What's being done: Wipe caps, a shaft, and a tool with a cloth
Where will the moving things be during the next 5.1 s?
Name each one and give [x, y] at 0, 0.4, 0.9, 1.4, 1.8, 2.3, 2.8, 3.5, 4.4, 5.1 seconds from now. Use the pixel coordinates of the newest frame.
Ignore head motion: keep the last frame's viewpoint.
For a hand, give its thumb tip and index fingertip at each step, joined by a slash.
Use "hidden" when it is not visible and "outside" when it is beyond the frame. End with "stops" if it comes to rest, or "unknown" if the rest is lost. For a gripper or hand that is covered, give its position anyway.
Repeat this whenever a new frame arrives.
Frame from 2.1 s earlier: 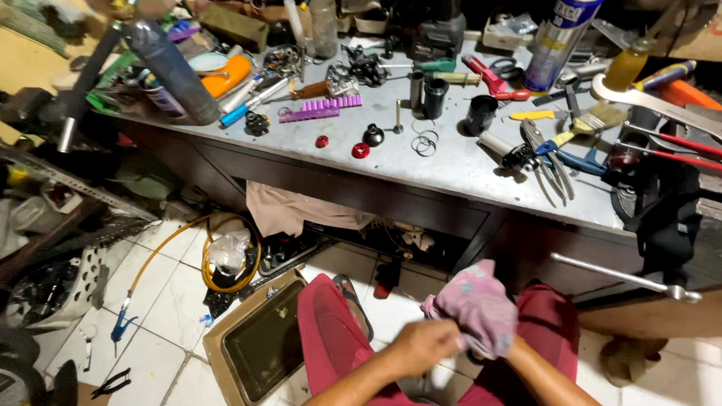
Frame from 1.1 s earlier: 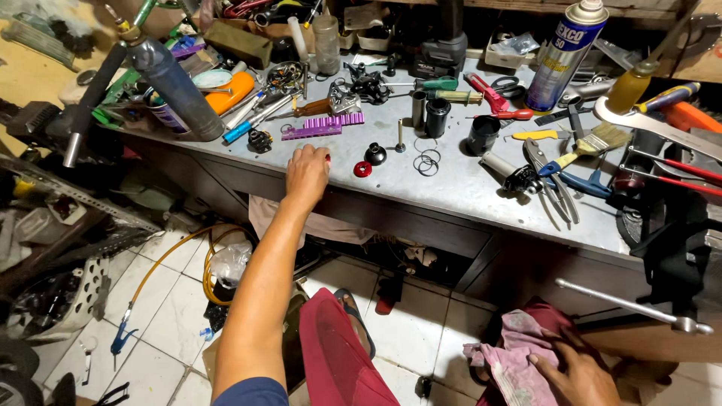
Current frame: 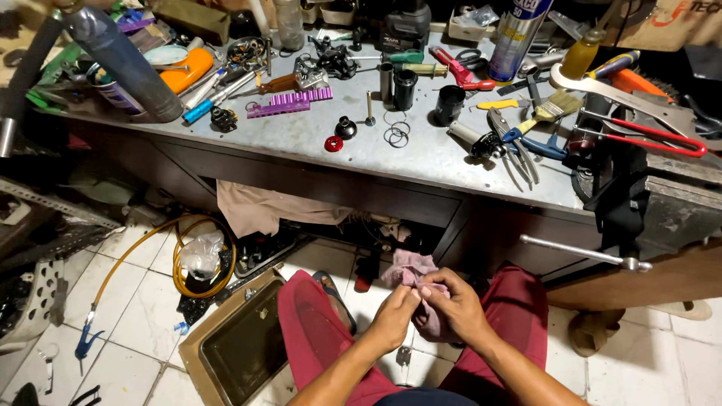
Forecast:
pink cloth: [417, 282] [413, 275] [434, 323] [414, 278] [421, 303] [421, 301] [426, 291] [414, 300] [421, 293] [480, 306]
small red cap: hidden hidden [419, 274] [417, 272] [415, 271] [410, 274] [396, 263] [400, 271] [402, 274] [371, 254]
left hand: [417, 293]/[421, 301] [417, 289]/[428, 283] [420, 278]/[417, 268] [417, 275]/[410, 262] [418, 281]/[409, 261] [418, 284]/[408, 267] [398, 270]/[398, 253] [403, 278]/[399, 265] [396, 272]/[405, 265] [367, 258]/[373, 238]
right hand: [423, 294]/[419, 286] [428, 294]/[425, 286] [433, 290]/[432, 286] [420, 267]/[420, 261] [420, 273]/[419, 259] [419, 278]/[417, 264] [428, 264]/[426, 258] [404, 273]/[404, 264] [419, 265]/[418, 259] [479, 273]/[478, 266]

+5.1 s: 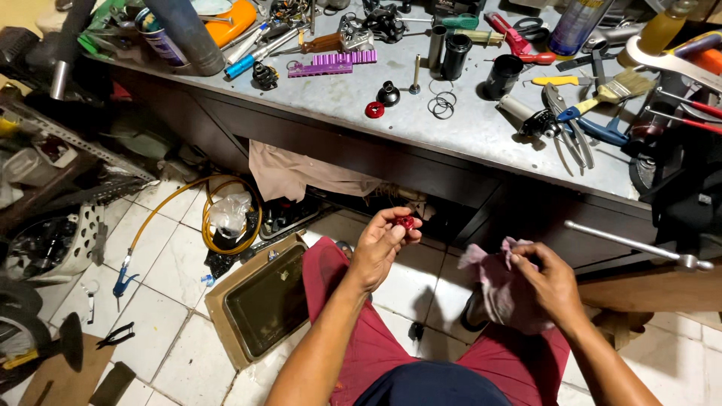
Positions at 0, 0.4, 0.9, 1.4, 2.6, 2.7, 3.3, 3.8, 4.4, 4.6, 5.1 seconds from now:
pink cloth: [508, 288] [526, 305] [523, 304] [520, 302] [444, 303] [447, 295] [472, 285] [458, 289] [442, 319] [441, 314] [449, 269]
small red cap: [405, 223] [398, 210] [349, 97] hidden [352, 97] stops
wide red cap with hole: [375, 109] [375, 109] [375, 109] [377, 107] [427, 240] [424, 239] [417, 254] [426, 271] [429, 264] [418, 251] [429, 266]
left hand: [400, 227]/[406, 209] [400, 215]/[395, 193] [352, 106]/[349, 95] [383, 119]/[375, 104] [433, 258]/[435, 234] [422, 248]/[424, 225] [406, 254]/[419, 243] [414, 263]/[432, 261] [434, 278]/[437, 259] [404, 253]/[417, 236] [421, 267]/[431, 252]
right hand: [511, 255]/[511, 249] [539, 285]/[547, 286] [543, 284]/[544, 284] [536, 282]/[542, 271] [449, 248]/[444, 254] [461, 242]/[454, 245] [483, 286]/[489, 283] [450, 265]/[437, 258] [441, 278]/[445, 278] [454, 281]/[447, 272] [440, 267]/[444, 257]

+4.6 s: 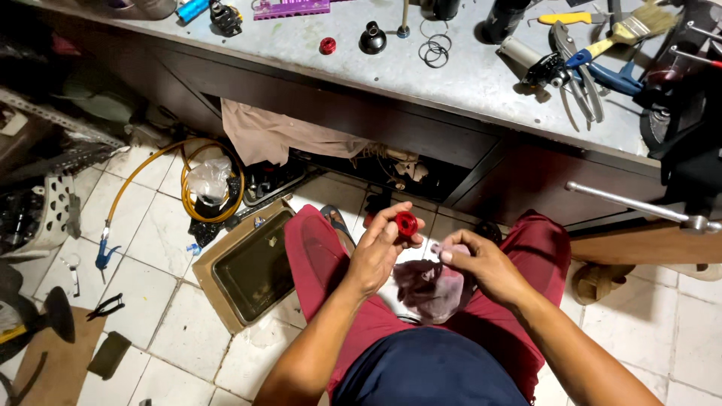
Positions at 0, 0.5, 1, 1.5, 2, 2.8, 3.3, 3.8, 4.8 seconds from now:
pink cloth: [431, 286] [439, 240] [432, 286] [436, 260] [428, 227] [430, 254] [483, 270] [467, 267] [422, 231]
wide red cap with hole: [405, 223] [418, 238] [419, 238] [425, 233] [408, 209] [381, 170] [291, 48] [305, 41] [341, 22]
black domed cap: [372, 39] [372, 39] [372, 39] [372, 39] [372, 39] [372, 39] [372, 39] [360, 28] [419, 224]
left hand: [391, 226]/[404, 206] [409, 239]/[420, 222] [424, 249]/[426, 225] [416, 237]/[424, 234] [411, 229]/[409, 235] [384, 178]/[378, 159] [305, 50]/[296, 46] [362, 35]/[350, 22] [406, 218]/[405, 222]
right hand: [444, 252]/[437, 242] [429, 239]/[433, 228] [438, 231]/[433, 229] [426, 238]/[425, 239] [425, 241]/[417, 223] [446, 245]/[442, 237] [509, 258]/[510, 253] [490, 261]/[489, 255] [429, 236]/[426, 231]

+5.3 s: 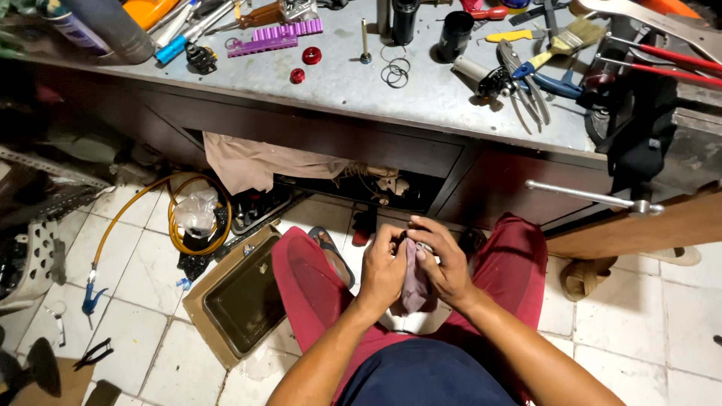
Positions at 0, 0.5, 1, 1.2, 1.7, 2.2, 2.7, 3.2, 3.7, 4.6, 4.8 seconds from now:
pink cloth: [416, 280] [438, 271] [415, 290] [415, 289] [411, 278] [417, 270] [423, 276] [427, 293] [409, 280] [397, 300] [403, 296]
black domed cap: [400, 240] [387, 242] [407, 250] [407, 250] [397, 240] [404, 244] [408, 247] [412, 270] [392, 241] [388, 235] [386, 238]
left hand: [404, 241]/[403, 241] [385, 248]/[380, 241] [412, 269]/[397, 237] [402, 261]/[401, 236] [396, 249]/[396, 229] [413, 253]/[404, 228] [411, 257]/[405, 226] [430, 280]/[422, 243] [390, 241]/[400, 228] [376, 234]/[390, 226] [370, 235]/[384, 226]
right hand: [415, 254]/[405, 235] [461, 216]/[447, 211] [411, 258]/[410, 252] [414, 261]/[415, 255] [420, 248]/[418, 233] [421, 230]/[414, 223] [423, 246]/[422, 246] [414, 252]/[423, 259] [414, 266]/[410, 257] [412, 252]/[405, 248] [431, 241]/[428, 235]

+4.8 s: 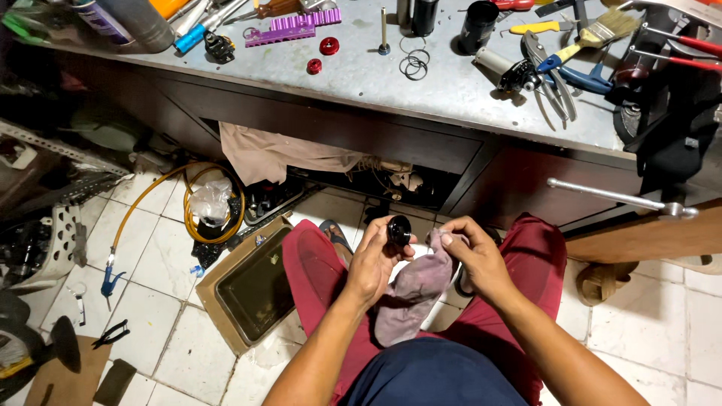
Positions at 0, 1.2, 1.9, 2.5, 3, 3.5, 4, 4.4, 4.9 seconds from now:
pink cloth: [414, 291] [439, 277] [427, 280] [426, 267] [448, 282] [494, 269] [488, 268] [489, 264] [473, 278]
black domed cap: [398, 231] [406, 243] [405, 246] [410, 267] [404, 230] [356, 62] [352, 60] [363, 60] [363, 60]
left hand: [382, 228]/[396, 220] [410, 261]/[407, 225] [408, 263]/[410, 230] [417, 278]/[416, 243] [408, 243]/[409, 213] [357, 79]/[347, 58] [352, 59]/[346, 40] [452, 227]/[454, 209] [463, 256]/[467, 252]
right hand: [444, 236]/[441, 230] [431, 250]/[425, 244] [415, 255]/[415, 257] [418, 243]/[417, 242] [453, 234]/[450, 231] [529, 248]/[526, 245] [516, 248]/[511, 245] [504, 242]/[499, 236] [482, 272]/[475, 256]

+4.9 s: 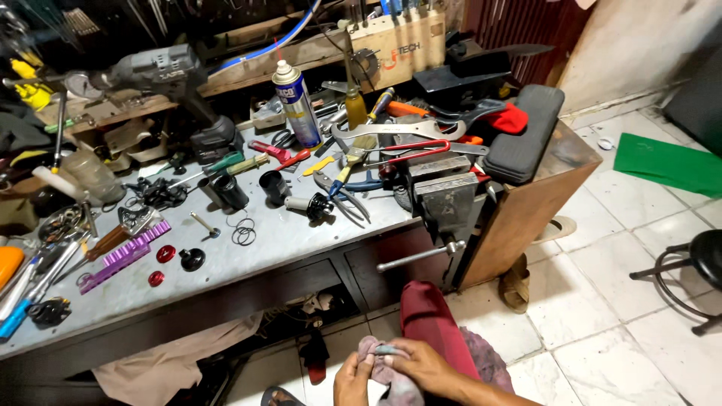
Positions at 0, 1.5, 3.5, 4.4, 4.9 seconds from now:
pink cloth: [387, 372] hidden hidden [362, 402] outside
left hand: [371, 356]/[375, 349] outside [388, 341]/[382, 336] outside outside
right hand: [384, 365]/[376, 351] outside [421, 351]/[418, 337] outside/[372, 403] outside

